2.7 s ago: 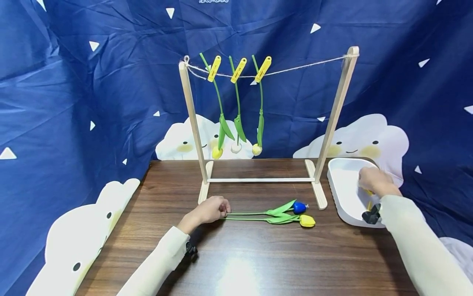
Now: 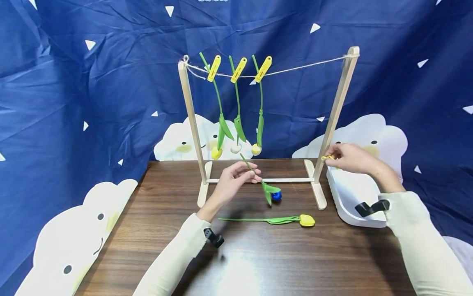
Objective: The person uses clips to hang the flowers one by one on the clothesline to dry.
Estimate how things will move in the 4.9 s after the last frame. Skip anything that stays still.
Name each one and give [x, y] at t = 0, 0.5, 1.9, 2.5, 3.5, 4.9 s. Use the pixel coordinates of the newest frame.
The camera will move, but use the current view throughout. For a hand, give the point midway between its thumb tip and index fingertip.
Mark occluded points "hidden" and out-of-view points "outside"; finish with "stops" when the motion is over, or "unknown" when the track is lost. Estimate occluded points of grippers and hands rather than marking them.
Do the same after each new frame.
blue tulip: [264, 183] [264, 173] [286, 115] [284, 117] [284, 117] [283, 112]
yellow clothespin: [327, 158] [316, 153] [301, 74] [289, 67] stops
left hand: [261, 170] [270, 162] [297, 88] [295, 86] [288, 89] [257, 160]
right hand: [331, 160] [314, 149] [309, 63] [298, 53] [309, 51] [350, 137]

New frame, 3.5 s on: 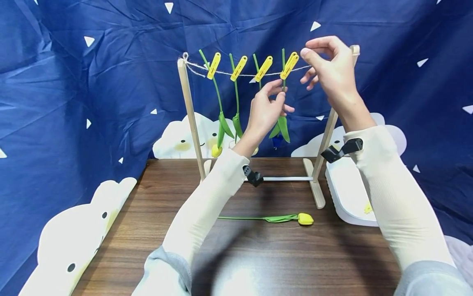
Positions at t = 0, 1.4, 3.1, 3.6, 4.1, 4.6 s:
yellow clothespin: [367, 208] [367, 208] [367, 208] [367, 208] [365, 202] [363, 197]
left hand: [288, 87] [256, 158] [233, 221] stops
right hand: [309, 50] [349, 136] unknown

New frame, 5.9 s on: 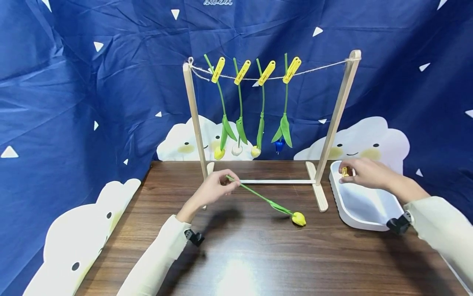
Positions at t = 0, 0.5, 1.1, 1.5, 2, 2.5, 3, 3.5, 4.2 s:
yellow tulip: [269, 201] [267, 185] [274, 168] [287, 150] [304, 127] [309, 111] stops
yellow clothespin: [345, 172] [325, 164] [312, 148] [313, 128] [326, 93] [327, 67] [326, 59] [322, 64] [321, 65]
left hand: [245, 184] [258, 166] [278, 144] [298, 127] [316, 103] [321, 85] stops
right hand: [344, 178] [325, 167] [311, 145] [313, 125] [327, 89] [331, 62] [333, 52] [329, 55] [327, 58]

